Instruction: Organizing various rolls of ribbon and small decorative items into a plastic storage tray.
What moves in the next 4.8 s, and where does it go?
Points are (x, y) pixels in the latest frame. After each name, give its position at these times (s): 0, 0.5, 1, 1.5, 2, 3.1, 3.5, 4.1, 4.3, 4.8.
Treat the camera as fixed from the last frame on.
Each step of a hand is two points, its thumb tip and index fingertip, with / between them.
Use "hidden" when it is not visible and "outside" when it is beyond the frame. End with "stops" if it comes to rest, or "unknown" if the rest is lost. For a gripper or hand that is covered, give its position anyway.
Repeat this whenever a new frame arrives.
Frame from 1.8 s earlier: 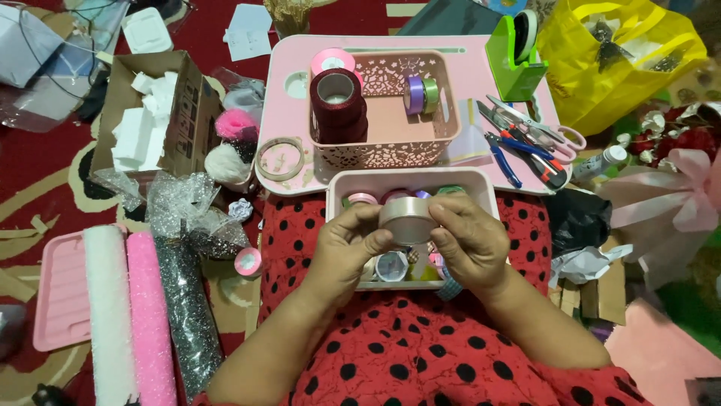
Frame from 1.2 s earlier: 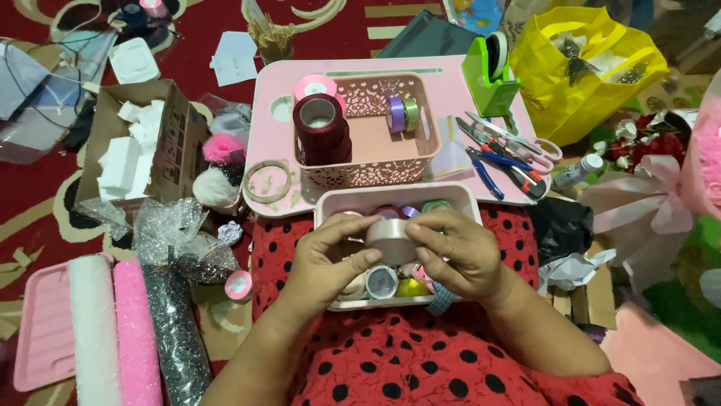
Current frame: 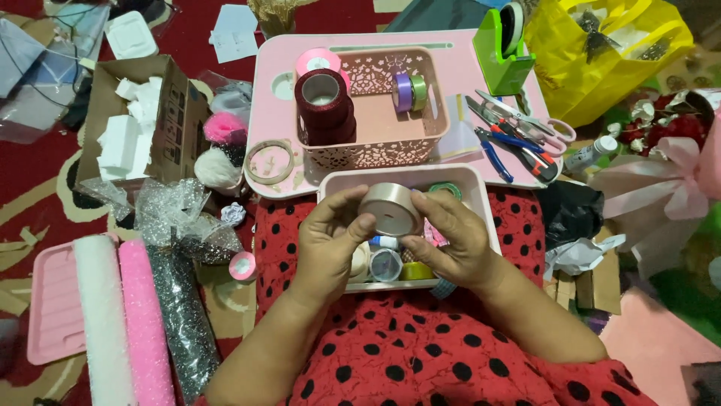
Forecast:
champagne satin ribbon roll: (390, 210) (396, 219) (378, 205) (377, 203) (388, 206) (412, 211) (411, 209) (396, 202) (400, 205) (378, 212)
left hand: (371, 216)/(363, 187) (374, 226)/(364, 200) (355, 215)/(348, 187) (354, 209)/(347, 179) (368, 208)/(369, 186) (389, 216)/(394, 194) (390, 216)/(403, 195) (394, 222)/(401, 222) (400, 222)/(407, 221) (387, 208)/(396, 212)
right hand: (406, 236)/(413, 193) (413, 234)/(407, 194) (425, 222)/(420, 197) (407, 237)/(411, 190) (397, 242)/(414, 183) (415, 245)/(424, 173) (414, 237)/(431, 201) (399, 230)/(412, 218) (394, 232)/(424, 199) (400, 228)/(411, 201)

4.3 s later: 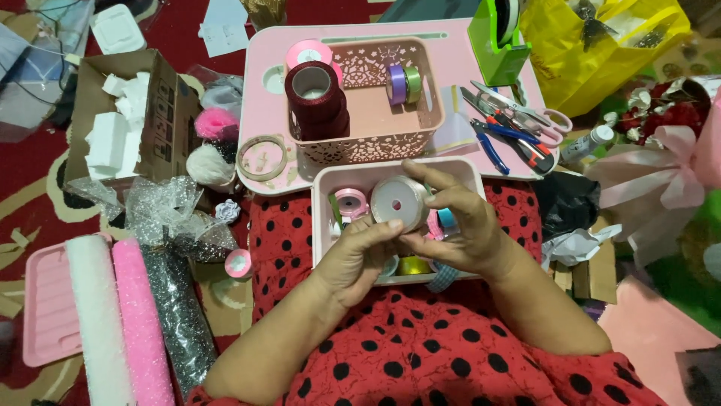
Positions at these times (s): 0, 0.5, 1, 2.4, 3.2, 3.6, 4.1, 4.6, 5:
champagne satin ribbon roll: (399, 204) (376, 211) (378, 217) (376, 210) (395, 207) (392, 214) (395, 216) (392, 220) (387, 215)
left hand: (399, 221)/(406, 219) (385, 206)/(395, 210) (388, 214)/(383, 202) (341, 202)/(404, 195) (388, 240)/(346, 161) (397, 248)/(385, 184) (404, 234)/(390, 194) (404, 240)/(396, 214) (404, 235)/(385, 209)
right hand: (393, 232)/(425, 198) (399, 227)/(410, 199) (444, 214)/(420, 207) (397, 232)/(413, 214) (409, 219)/(405, 221) (407, 216)/(402, 221) (401, 233)/(406, 231) (395, 239)/(401, 236) (405, 234)/(401, 227)

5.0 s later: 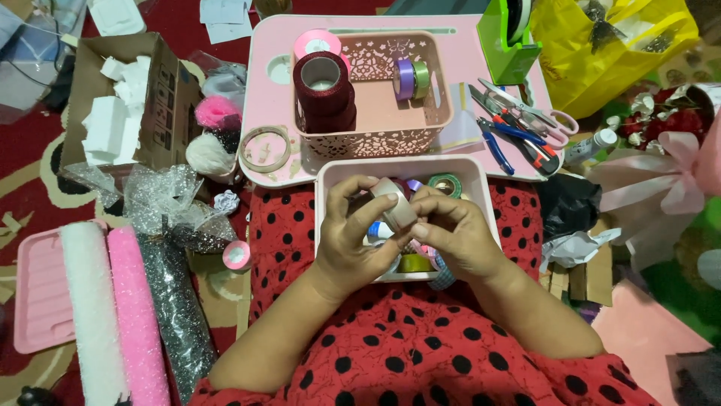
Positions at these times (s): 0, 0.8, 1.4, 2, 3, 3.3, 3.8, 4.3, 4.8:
champagne satin ribbon roll: (393, 205) (403, 206) (397, 220) (377, 209) (367, 209) stops
left hand: (409, 226)/(392, 199) (382, 228)/(381, 168) (397, 237)/(380, 176) (384, 218)/(357, 182) (373, 217)/(349, 189) (371, 219)/(347, 190) (369, 217)/(348, 193) stops
right hand: (410, 226)/(406, 218) (414, 229)/(419, 225) (411, 244)/(410, 235) (402, 220)/(395, 190) (411, 199)/(410, 181) (413, 200)/(410, 181) (411, 201)/(408, 184) (409, 199)/(404, 187) (415, 199)/(406, 189)

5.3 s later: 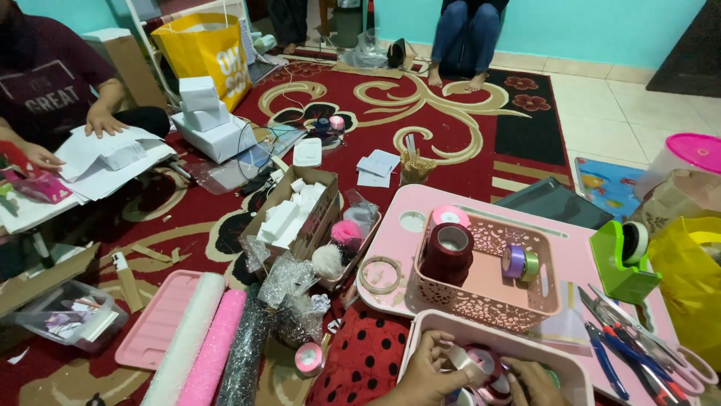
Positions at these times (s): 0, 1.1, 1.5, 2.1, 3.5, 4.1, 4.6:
right hand: (510, 374)/(503, 359) (506, 381)/(501, 360) (509, 375)/(504, 357) (509, 380)/(502, 358) (554, 405)/(527, 368) outside (526, 399)/(518, 374)

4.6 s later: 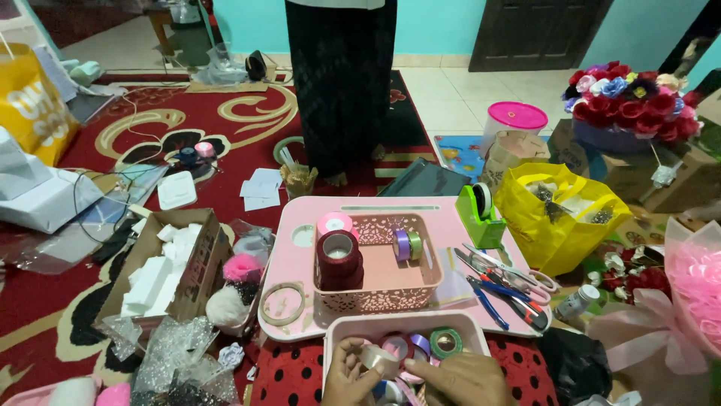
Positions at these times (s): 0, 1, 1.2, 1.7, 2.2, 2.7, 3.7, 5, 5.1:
right hand: (421, 376)/(407, 357) (419, 373)/(410, 354) (421, 373)/(413, 349) (418, 375)/(411, 349) (422, 370)/(410, 351) (430, 360)/(416, 339) (435, 171)/(455, 101) (430, 188)/(448, 127) (432, 186)/(451, 122)

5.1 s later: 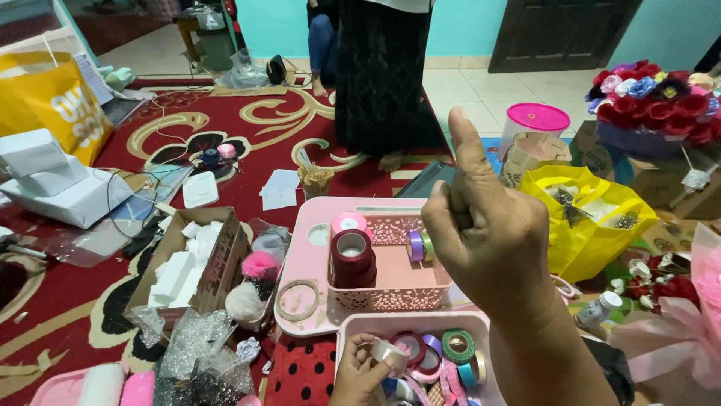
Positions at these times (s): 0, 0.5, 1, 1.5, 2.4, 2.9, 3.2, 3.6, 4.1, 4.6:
right hand: (441, 185)/(459, 124) (418, 331)/(406, 284) (435, 358)/(425, 320) stops

